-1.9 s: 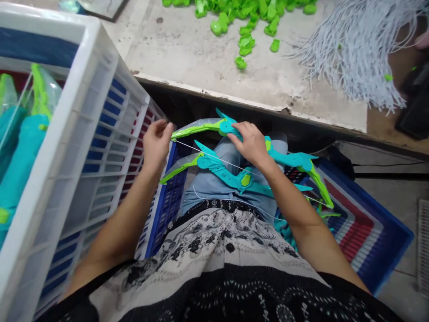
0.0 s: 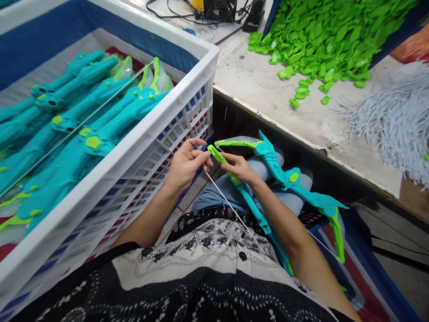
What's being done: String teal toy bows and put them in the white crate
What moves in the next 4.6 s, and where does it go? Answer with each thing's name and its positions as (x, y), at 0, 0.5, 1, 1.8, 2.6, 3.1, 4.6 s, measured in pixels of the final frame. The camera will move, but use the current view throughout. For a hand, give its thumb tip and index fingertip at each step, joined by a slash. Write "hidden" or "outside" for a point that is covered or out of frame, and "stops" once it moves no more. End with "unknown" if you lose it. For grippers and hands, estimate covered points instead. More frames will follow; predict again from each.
teal toy bow: (263, 224) (263, 224) (257, 221) (247, 212) (245, 207) (258, 207) (251, 213)
white bowstring: (229, 206) (231, 206) (229, 206) (252, 214) (249, 212) (249, 211) (236, 235)
left hand: (212, 153)/(206, 147) (216, 157)/(214, 143) (215, 155)/(214, 148) (222, 158)/(225, 165) (219, 155)/(214, 157) (221, 157)/(218, 156) (207, 183)/(196, 190)
right hand: (220, 166)/(215, 153) (220, 167)/(214, 154) (216, 153)/(213, 149) (226, 160)/(224, 160) (220, 155)/(212, 153) (222, 155)/(216, 158) (247, 179)/(245, 165)

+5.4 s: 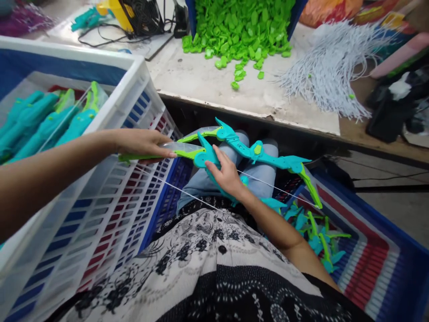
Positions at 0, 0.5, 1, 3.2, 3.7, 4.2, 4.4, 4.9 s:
teal toy bow: (257, 151) (257, 151) (257, 151) hidden outside outside outside outside
teal toy bow: (238, 185) (239, 186) (235, 181) hidden (16, 164) outside outside outside
white bowstring: (204, 202) (214, 205) (224, 196) hidden hidden hidden hidden hidden
left hand: (173, 157)/(167, 155) (180, 159)/(172, 162) (193, 190)/(194, 167) unknown
right hand: (210, 163)/(211, 147) (239, 204)/(242, 178) (243, 194)/(239, 178) (230, 95)/(231, 92) (232, 115)/(232, 112) (234, 124)/(233, 121) (212, 117)/(211, 116) (50, 130)/(43, 124)

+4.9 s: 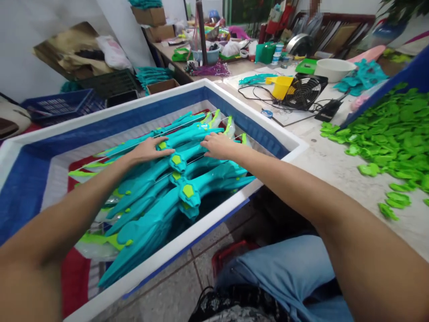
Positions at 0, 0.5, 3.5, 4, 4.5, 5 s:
teal toy bow: hidden hidden outside hidden hidden (362, 299)
right hand: (206, 155)/(204, 147) (209, 164)/(202, 156) outside unknown

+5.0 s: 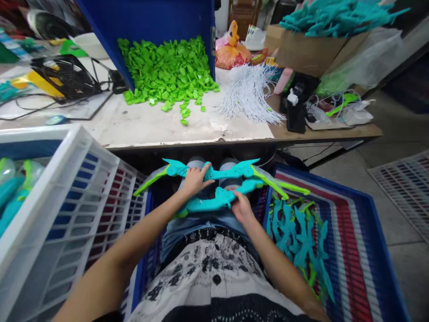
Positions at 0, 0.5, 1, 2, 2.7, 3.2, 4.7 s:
teal toy bow: (223, 198) (223, 210) (220, 219) stops
green plastic cap: hidden hidden hidden hidden (199, 125) (210, 136) (216, 174)
left hand: (213, 180)/(209, 163) (216, 175)/(209, 163) (220, 177)/(211, 164) (220, 177)/(214, 162) (220, 178)/(214, 163) (222, 178)/(214, 161) (217, 167)/(217, 165)
right hand: (233, 190)/(232, 188) (229, 216)/(228, 206) unknown

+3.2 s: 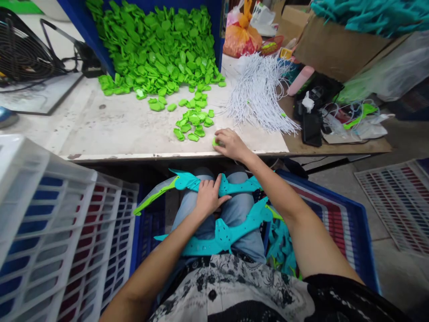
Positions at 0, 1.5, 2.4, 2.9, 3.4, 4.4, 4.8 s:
green plastic cap: (215, 143) (220, 188) hidden hidden hidden hidden (224, 180)
green plastic cap: hidden hidden (234, 140) (235, 143) (232, 170) (226, 193) hidden
left hand: (228, 195)/(219, 174) (223, 183)/(221, 178) (225, 191)/(221, 190) (227, 186)/(227, 185) (229, 185)/(227, 186) (228, 190)/(224, 185) (222, 192)/(230, 185)
right hand: (215, 146)/(215, 144) (219, 182)/(217, 174) (234, 134)/(231, 133) (235, 148)/(231, 146) (234, 176)/(229, 170) (225, 197)/(226, 179) (234, 186)/(229, 178)

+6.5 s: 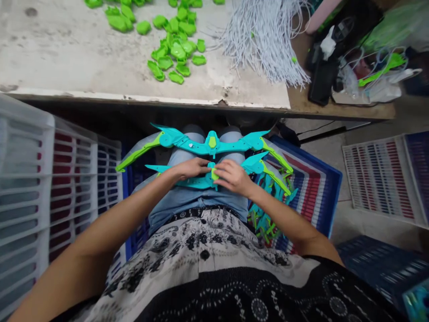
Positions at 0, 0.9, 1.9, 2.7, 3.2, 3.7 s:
green plastic cap: hidden hidden hidden (223, 88) (216, 145) (216, 183)
left hand: (216, 172)/(213, 173) (215, 174)/(215, 172) (214, 183)/(214, 169) (218, 181)/(210, 181) (219, 174)/(212, 179) (218, 176)/(214, 180)
right hand: (214, 180)/(212, 171) (212, 182)/(210, 177) (213, 120)/(209, 120) (224, 77)/(224, 78) (218, 147)/(216, 139) (215, 190)/(212, 184)

